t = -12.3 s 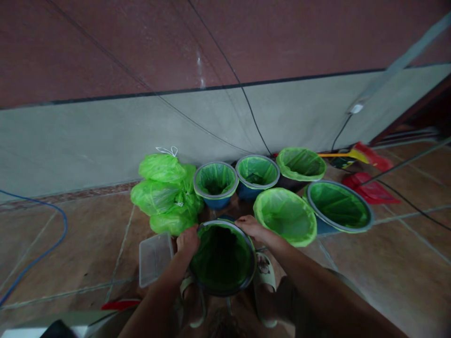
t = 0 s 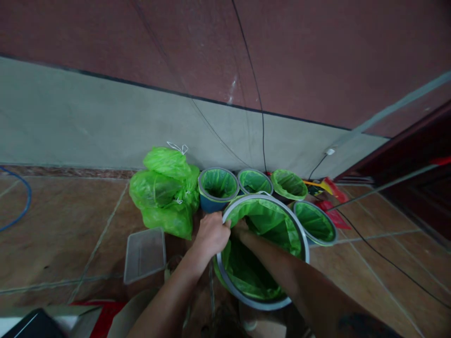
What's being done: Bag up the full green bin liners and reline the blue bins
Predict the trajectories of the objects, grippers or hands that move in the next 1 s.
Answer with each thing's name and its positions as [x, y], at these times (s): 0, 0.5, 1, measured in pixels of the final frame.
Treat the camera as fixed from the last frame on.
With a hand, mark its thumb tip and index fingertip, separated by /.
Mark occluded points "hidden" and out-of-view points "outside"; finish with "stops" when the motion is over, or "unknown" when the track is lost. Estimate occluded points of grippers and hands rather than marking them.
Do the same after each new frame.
blue bin with green liner and grey rim: [262, 251] [256, 247] [243, 244]
left hand: [227, 221]/[225, 224] [225, 220]/[222, 222] [215, 218]/[212, 224]

